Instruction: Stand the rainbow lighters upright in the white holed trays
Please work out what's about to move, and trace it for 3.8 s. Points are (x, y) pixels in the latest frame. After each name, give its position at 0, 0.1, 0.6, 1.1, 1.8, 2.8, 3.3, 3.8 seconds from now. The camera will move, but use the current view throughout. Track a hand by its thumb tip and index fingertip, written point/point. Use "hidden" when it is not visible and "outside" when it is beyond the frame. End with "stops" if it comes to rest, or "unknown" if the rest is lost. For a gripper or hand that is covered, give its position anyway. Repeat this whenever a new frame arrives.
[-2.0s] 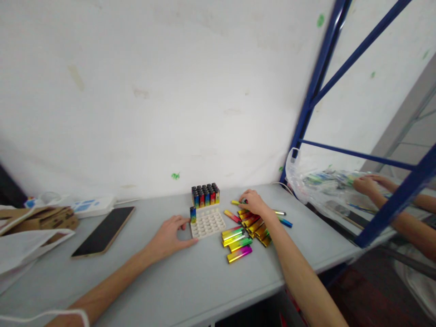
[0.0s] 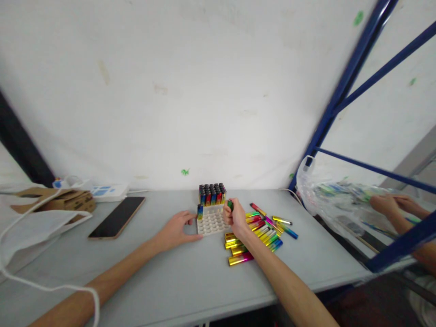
green and gold lighter: (230, 206) (228, 205) (212, 219) (202, 214) stops
red and gold lighter: (251, 215) (251, 215) (251, 215) (251, 215) (251, 215) (227, 212) stops
right hand: (228, 197)/(230, 211) (228, 194)/(223, 208) (207, 214)/(217, 220) (197, 215)/(206, 216) (242, 206)/(242, 205) (225, 200)/(230, 209) (226, 195)/(228, 211) (224, 197)/(225, 214)

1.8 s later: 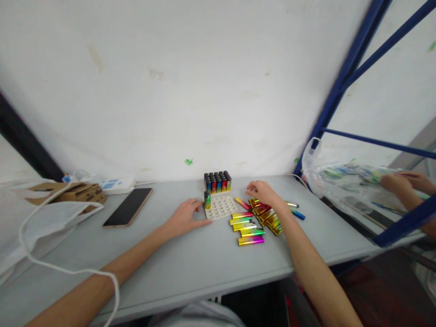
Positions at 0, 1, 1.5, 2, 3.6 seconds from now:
red and gold lighter: (243, 203) (235, 192) (233, 191) (231, 195) (208, 206)
right hand: (247, 192)/(247, 191) (230, 186)/(236, 194) (231, 180)/(233, 196) (228, 184)/(230, 199) (252, 189)/(254, 189)

